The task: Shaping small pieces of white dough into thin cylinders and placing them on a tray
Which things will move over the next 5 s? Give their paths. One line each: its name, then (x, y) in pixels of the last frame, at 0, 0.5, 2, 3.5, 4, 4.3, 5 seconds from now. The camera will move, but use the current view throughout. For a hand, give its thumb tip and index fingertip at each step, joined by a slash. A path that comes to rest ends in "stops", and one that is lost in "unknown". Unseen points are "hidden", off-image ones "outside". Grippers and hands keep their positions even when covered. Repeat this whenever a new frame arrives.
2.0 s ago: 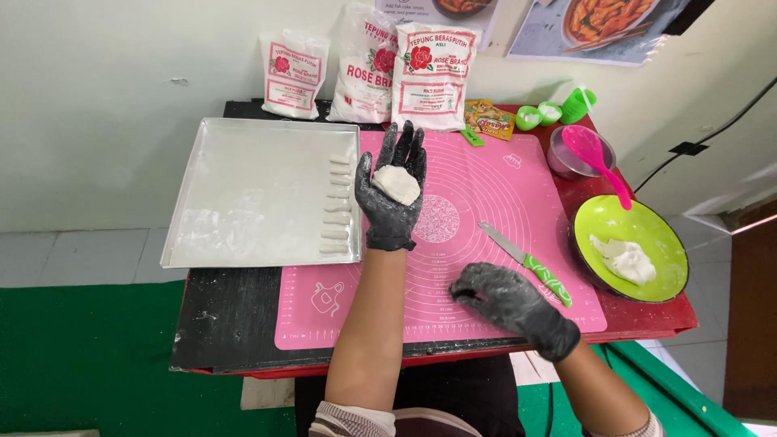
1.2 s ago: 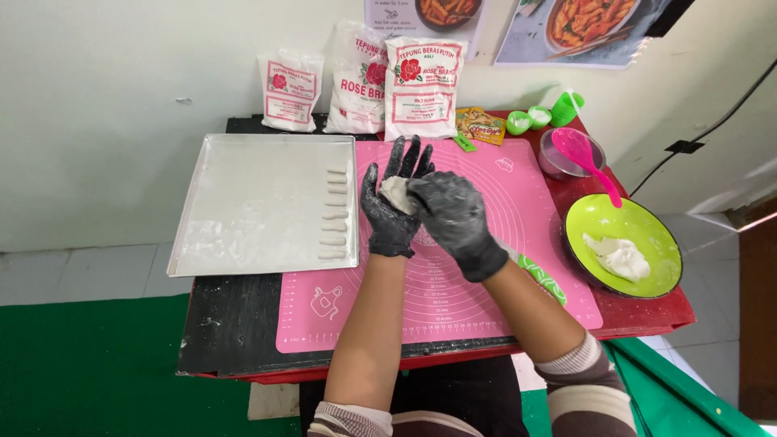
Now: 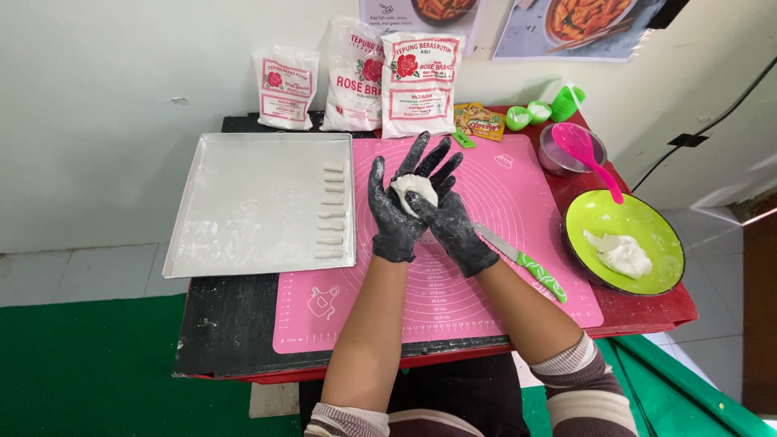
small piece of white dough: (414, 192) (415, 195) (437, 202) (416, 191) (419, 193) (419, 196) (426, 195)
left hand: (374, 153)/(425, 131) (381, 148)/(431, 130) (414, 168)/(432, 199) (354, 147)/(430, 124) (357, 148)/(432, 123) (361, 145)/(437, 123) (376, 143)/(442, 129)
right hand: (408, 195)/(414, 187) (418, 193)/(420, 190) (426, 190)/(427, 186) (432, 195)/(433, 187) (429, 197)/(431, 186) (429, 198)/(432, 185) (435, 197)/(442, 194)

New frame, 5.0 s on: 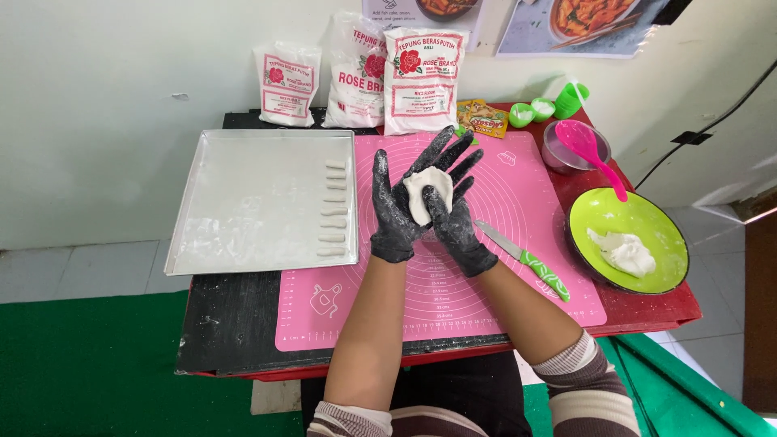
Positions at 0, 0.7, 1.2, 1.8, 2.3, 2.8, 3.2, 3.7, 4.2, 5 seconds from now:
small piece of white dough: (427, 193) (424, 200) (423, 201) (423, 203) (419, 200) (408, 184) (411, 180) (424, 184) (429, 183) (433, 196)
left hand: (376, 140)/(444, 126) (370, 140)/(447, 120) (407, 153)/(455, 141) (394, 147)/(456, 137) (376, 148)/(445, 131) (352, 153)/(393, 133) (368, 144)/(414, 123) (395, 139)/(428, 133) (395, 142)/(433, 138) (388, 149)/(440, 142)
right hand: (437, 195)/(443, 192) (436, 189)/(432, 185) (437, 200)/(435, 189) (434, 186)/(431, 184) (421, 195)/(423, 177) (412, 206)/(432, 159) (416, 192)/(434, 157) (419, 196)/(433, 162) (420, 195)/(434, 166) (434, 174)/(434, 170)

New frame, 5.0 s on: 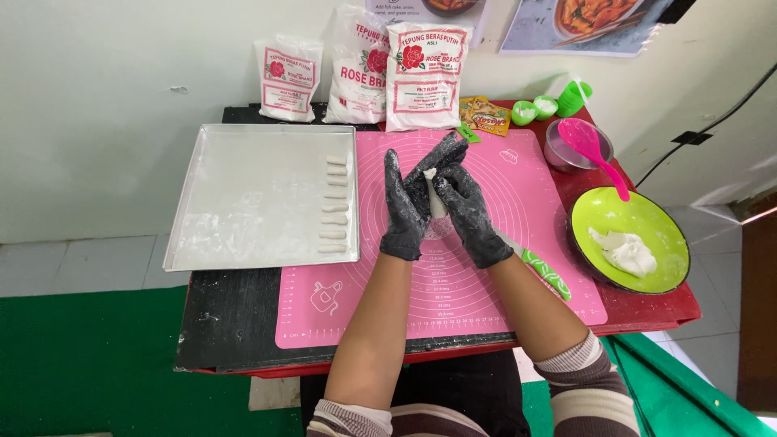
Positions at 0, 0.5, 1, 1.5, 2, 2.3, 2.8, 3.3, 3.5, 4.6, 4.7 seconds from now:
small piece of white dough: (435, 194) (425, 191) (410, 191) (404, 187) (404, 193) (406, 182) (419, 184) (403, 196) (402, 183) (428, 186) (426, 187)
left hand: (391, 147)/(443, 140) (408, 148)/(432, 138) (387, 159)/(413, 139) (369, 150)/(417, 136) (357, 162)/(404, 146) (355, 155)/(391, 133) (387, 146)/(406, 134) (353, 164)/(378, 148) (359, 166)/(379, 154) (423, 162)/(412, 146) (422, 167)/(416, 153)
right hand: (436, 172)/(436, 168) (444, 178)/(437, 167) (398, 210)/(414, 185) (418, 198)/(415, 178) (451, 168)/(421, 160) (449, 175)/(433, 159) (431, 185)/(425, 175) (432, 197)/(422, 189) (420, 213)/(417, 176) (425, 193)/(427, 176) (426, 188)/(427, 170)

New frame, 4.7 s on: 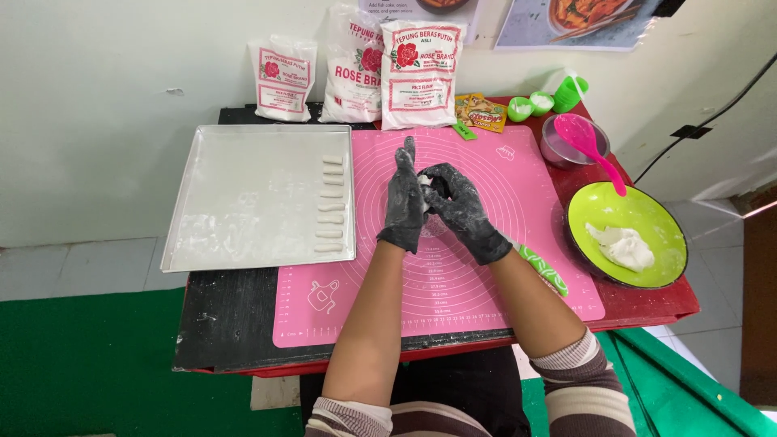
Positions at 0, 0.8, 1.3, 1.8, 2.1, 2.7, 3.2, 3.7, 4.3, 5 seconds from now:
small piece of white dough: (424, 185) (421, 190) (426, 170) (423, 182) (433, 194) (437, 186) (441, 186) (445, 183) (438, 184) (432, 184)
left hand: (419, 165)/(413, 151) (380, 151)/(402, 148) (419, 152)/(435, 169) (425, 150)/(434, 169) (441, 167)/(444, 181) (433, 164)/(432, 183) (443, 168)/(440, 183) (458, 169)/(452, 181) (452, 175)/(450, 184) (451, 177)/(457, 166)
right hand: (423, 186)/(424, 168) (420, 186)/(423, 169) (428, 179)/(434, 156) (435, 178)/(432, 154) (410, 201)/(421, 160) (422, 189)/(426, 172) (441, 169)/(427, 161) (421, 187)/(422, 172) (427, 188)/(430, 154) (506, 150)/(467, 132)

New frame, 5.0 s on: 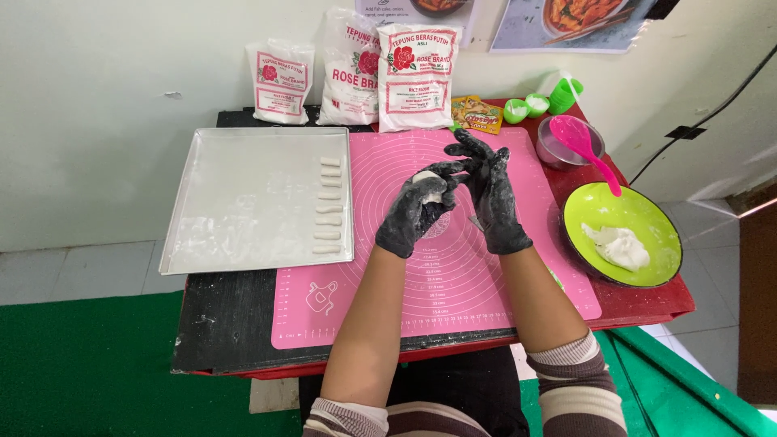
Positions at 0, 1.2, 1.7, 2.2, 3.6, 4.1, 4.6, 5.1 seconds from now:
small piece of white dough: (427, 186) (410, 181) (424, 196) (415, 194) (446, 217) (442, 220) hidden hidden
knife with green patterned handle: (554, 277) hidden hidden hidden (502, 192) (531, 224) stops
left hand: (446, 179)/(452, 168) (402, 153)/(421, 153) (429, 176)/(418, 152) (409, 153)/(419, 145) (424, 161)/(442, 165) (356, 165)/(377, 149) stops
right hand: (500, 152)/(462, 134) (481, 207)/(486, 201) (494, 193)/(500, 193) (495, 189)/(499, 188) (502, 184)/(504, 179) (419, 179)/(425, 162) (430, 260)/(422, 225) (408, 205)/(404, 179)

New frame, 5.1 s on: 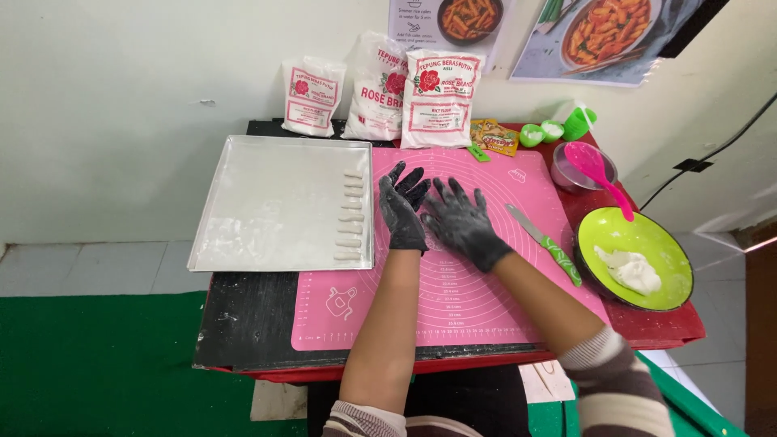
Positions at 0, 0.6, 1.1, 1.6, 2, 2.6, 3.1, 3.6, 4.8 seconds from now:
small piece of white dough: hidden hidden (474, 273) (467, 266) (461, 259) (452, 250) (453, 252) hidden (455, 251)
left hand: (383, 178)/(400, 163) (372, 183)/(384, 164) (372, 183)/(382, 164) (374, 183)/(383, 165) (371, 184)/(378, 165) (372, 186)/(380, 167) (383, 183)/(391, 166) stops
right hand: (426, 218)/(423, 193) (419, 217)/(417, 195) (498, 301)/(466, 264) (440, 270)/(440, 226) (410, 186)/(405, 166) (440, 281)/(442, 234) (447, 280)/(447, 239) (407, 194)/(403, 160) (442, 273)/(444, 232)

